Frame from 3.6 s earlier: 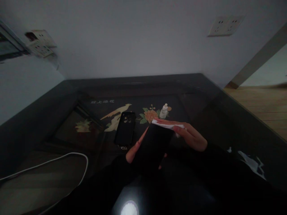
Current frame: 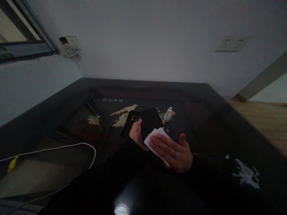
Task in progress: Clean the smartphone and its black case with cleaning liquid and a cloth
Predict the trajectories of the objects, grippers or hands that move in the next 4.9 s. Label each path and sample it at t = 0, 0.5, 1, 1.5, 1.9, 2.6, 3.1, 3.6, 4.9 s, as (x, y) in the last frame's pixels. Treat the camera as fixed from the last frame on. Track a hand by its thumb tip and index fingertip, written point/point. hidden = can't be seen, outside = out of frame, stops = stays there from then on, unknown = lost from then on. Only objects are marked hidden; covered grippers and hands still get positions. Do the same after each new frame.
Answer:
dark blue smartphone: (152, 125) (155, 126) (149, 116) (157, 119) (156, 129) (150, 134) stops
white cleaning cloth: (156, 142) (150, 146) (177, 122) (179, 125) (171, 133) (159, 131) (156, 134) (153, 140) (162, 129)
left hand: (144, 118)/(163, 118) (146, 115)/(155, 113) (141, 112)/(142, 101) (154, 128)/(143, 102) (151, 120)/(147, 114) (142, 124)/(151, 123) (139, 124)/(156, 124) stops
right hand: (163, 156)/(149, 145) (156, 158)/(144, 151) (183, 129)/(178, 117) (182, 120)/(171, 116) (168, 135)/(165, 121) (166, 135)/(157, 126) (158, 146)/(150, 138) (158, 149)/(150, 141) (165, 140)/(157, 132)

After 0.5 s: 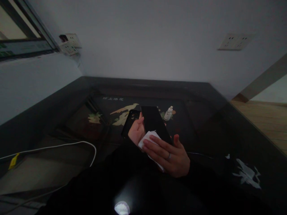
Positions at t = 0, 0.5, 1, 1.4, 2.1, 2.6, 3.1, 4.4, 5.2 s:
dark blue smartphone: (155, 125) (149, 115) (158, 118) (156, 129) (150, 133) (149, 134) (151, 136) (150, 135) (154, 139)
white cleaning cloth: (150, 145) (177, 121) (180, 125) (171, 132) (159, 130) (156, 133) (153, 140) (162, 129) (144, 150)
left hand: (146, 113)/(156, 112) (141, 111)/(142, 99) (154, 127)/(143, 101) (151, 119)/(147, 113) (142, 123)/(151, 122) (139, 123)/(156, 123) (140, 123)/(157, 126) (139, 123)/(158, 124) (142, 124)/(157, 126)
right hand: (156, 158)/(144, 150) (184, 128)/(178, 116) (183, 120)/(171, 115) (168, 134)/(165, 120) (166, 134)/(158, 125) (158, 145)/(150, 137) (158, 148)/(150, 140) (165, 139)/(157, 131) (151, 158)/(141, 150)

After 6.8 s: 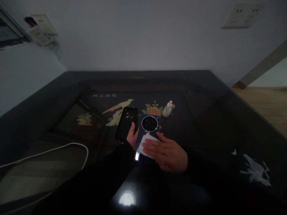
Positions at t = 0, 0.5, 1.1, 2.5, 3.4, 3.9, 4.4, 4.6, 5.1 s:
dark blue smartphone: (148, 137) (144, 133) (147, 137) (147, 136) (149, 140) (152, 152) (154, 157) (154, 162) (156, 160)
white cleaning cloth: (148, 146) (148, 158) (152, 141) (153, 136) (158, 121) (158, 127) (165, 128) (160, 138) (162, 136)
left hand: (135, 122)/(154, 122) (133, 122)/(152, 120) (137, 124)/(159, 128) (134, 122)/(154, 122) (139, 125)/(157, 126) (146, 129)/(167, 136) (147, 131)/(169, 136) (149, 134)/(173, 143) (150, 133)/(173, 145)
right hand: (156, 160)/(144, 153) (160, 167)/(146, 160) (163, 153)/(150, 146) (160, 147)/(149, 140) (166, 133)/(157, 122) (169, 129)/(156, 126) (172, 127)/(160, 133) (170, 131)/(160, 139) (166, 135)/(158, 143)

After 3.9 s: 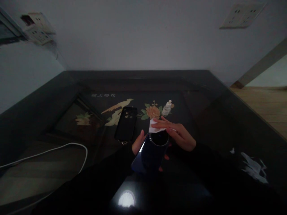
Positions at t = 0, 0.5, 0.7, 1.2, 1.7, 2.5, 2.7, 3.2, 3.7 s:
dark blue smartphone: (151, 151) (153, 157) (154, 161) (155, 159) (152, 153) (146, 139) (150, 143) stops
white cleaning cloth: (157, 126) (165, 127) (160, 137) (161, 135) (155, 131) (153, 129) (150, 128) stops
left hand: (145, 128)/(166, 135) (147, 130)/(168, 135) (148, 133)/(172, 142) (149, 133)/(172, 144) (146, 129)/(167, 138) (136, 122)/(154, 122) (139, 126)/(155, 125) (138, 126)/(152, 124) (141, 127)/(155, 127)
right hand: (168, 128)/(155, 125) (172, 127)/(160, 132) (169, 131)/(160, 139) (166, 134)/(157, 142) (163, 137)/(152, 133) (159, 142)/(148, 132) (156, 139)/(146, 130) stops

